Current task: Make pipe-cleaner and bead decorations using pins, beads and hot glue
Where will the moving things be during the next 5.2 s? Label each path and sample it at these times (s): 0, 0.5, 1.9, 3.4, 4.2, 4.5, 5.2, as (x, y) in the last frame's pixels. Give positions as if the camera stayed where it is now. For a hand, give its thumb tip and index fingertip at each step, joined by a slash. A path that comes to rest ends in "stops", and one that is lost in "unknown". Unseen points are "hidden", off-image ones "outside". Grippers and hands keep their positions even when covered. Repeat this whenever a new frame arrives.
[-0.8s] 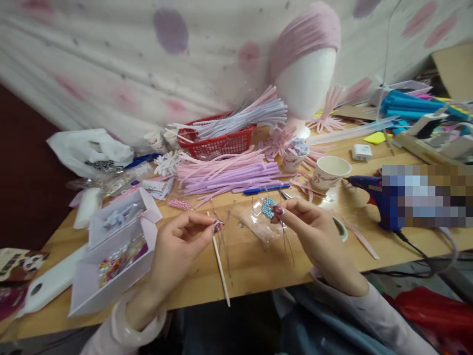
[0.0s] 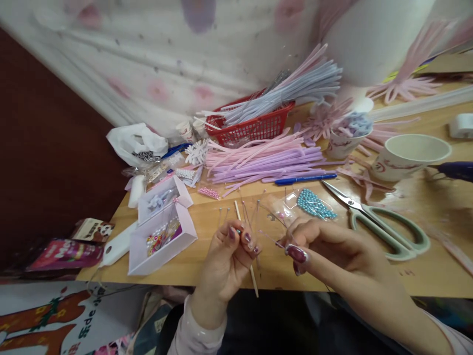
small blue bead: (246, 235) (249, 233) (249, 236) (249, 234) (260, 226) (262, 228) (274, 241)
thin wire pin: (279, 243) (267, 243) (264, 246) (265, 244) (272, 239) (272, 238) (282, 256)
bunch of thin wires: (281, 222) (281, 221) (280, 221) (280, 221) (296, 256) (296, 254) (270, 227)
left hand: (237, 228)/(240, 228) (244, 231)/(239, 226) (246, 233)/(244, 232) (239, 230)/(243, 224) (246, 231)/(248, 221) (257, 228)/(256, 227) (276, 259)/(278, 247)
right hand: (288, 247)/(293, 258) (285, 250)/(290, 260) (277, 250)/(283, 261) (277, 249)/(283, 260) (280, 254)/(289, 259) (278, 256)/(284, 262) (283, 258)/(287, 257)

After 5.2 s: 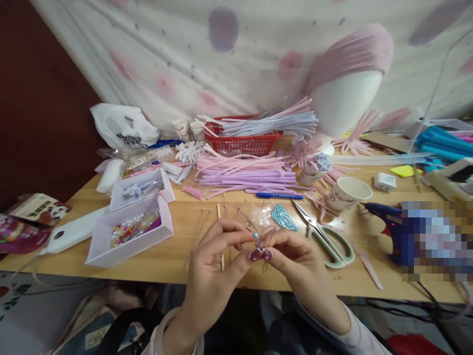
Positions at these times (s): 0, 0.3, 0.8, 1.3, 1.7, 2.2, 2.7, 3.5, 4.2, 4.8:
small blue bead: (255, 236) (267, 259) (268, 266) (240, 235) hidden hidden hidden (181, 216) hidden hidden
thin wire pin: (259, 248) (267, 267) (268, 272) (249, 252) (238, 257) (191, 256) (199, 234) (176, 238) (180, 230) (202, 222)
left hand: (255, 250)/(258, 240) (262, 258)/(274, 254) (262, 262)/(277, 258) (249, 247)/(257, 243) (234, 239)/(237, 241) (197, 221)/(200, 225) (205, 226)/(207, 226) (180, 242)/(191, 239) (177, 220)/(185, 214) (202, 220)/(207, 214)
right hand: (260, 250)/(263, 250) (262, 253)/(263, 254) (268, 256)/(264, 258) (248, 257)/(246, 249) (238, 262)/(233, 257) (242, 247)/(238, 235) (242, 229)/(247, 234) (257, 216)/(256, 212) (190, 229)/(189, 226) (216, 241)/(205, 239)

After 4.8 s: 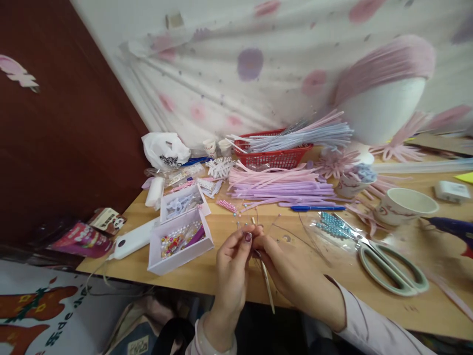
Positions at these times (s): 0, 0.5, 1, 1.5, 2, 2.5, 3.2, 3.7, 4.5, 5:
thin wire pin: (250, 237) (243, 242) (177, 186) hidden hidden hidden hidden hidden hidden hidden
thin wire pin with pink bead: hidden hidden hidden hidden hidden (294, 251) (300, 251) (291, 259) (293, 262) (273, 206)
left hand: (252, 235)/(252, 229) (236, 233)/(230, 223) (196, 200)/(190, 192) (208, 223)/(202, 214) (263, 244)/(256, 240) (264, 243)/(265, 254) (287, 255)/(287, 261) (277, 260)/(269, 280) (289, 250)/(280, 262) (257, 219)/(250, 235)
right hand: (262, 256)/(251, 254) (272, 285)/(270, 294) (289, 299)/(290, 314) (288, 296)/(289, 311) (289, 294)/(285, 302) (290, 248)/(285, 245) (303, 264)/(290, 278) (296, 274)/(298, 296) (293, 278)/(294, 300) (298, 270)/(297, 297)

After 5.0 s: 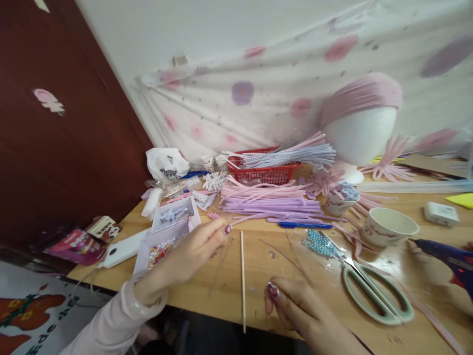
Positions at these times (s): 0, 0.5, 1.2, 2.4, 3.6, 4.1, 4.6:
thin wire pin with pink bead: (248, 219) (220, 192) hidden hidden hidden hidden hidden
left hand: (232, 231)/(224, 246) (212, 192)/(212, 185) (209, 196)/(219, 186) (222, 198)/(224, 201) (217, 189)/(217, 191) (216, 173)/(222, 178) (207, 181)/(215, 177)
right hand: (267, 283)/(269, 314) (250, 199)/(255, 202) (221, 178)/(226, 185) (223, 178)/(225, 185) (219, 179)/(222, 182) (213, 183)/(218, 184) (215, 184)/(220, 186)

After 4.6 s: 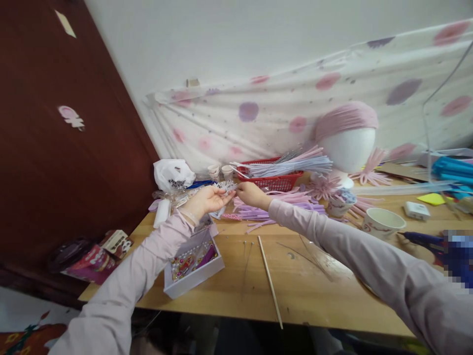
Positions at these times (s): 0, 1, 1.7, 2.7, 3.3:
left hand: (225, 191)/(230, 187) (224, 186)/(228, 181) (267, 227)/(260, 214) unknown
right hand: (231, 193)/(235, 195) (230, 191)/(234, 194) (261, 231)/(264, 237) (373, 255)/(380, 272) (376, 250)/(368, 255)

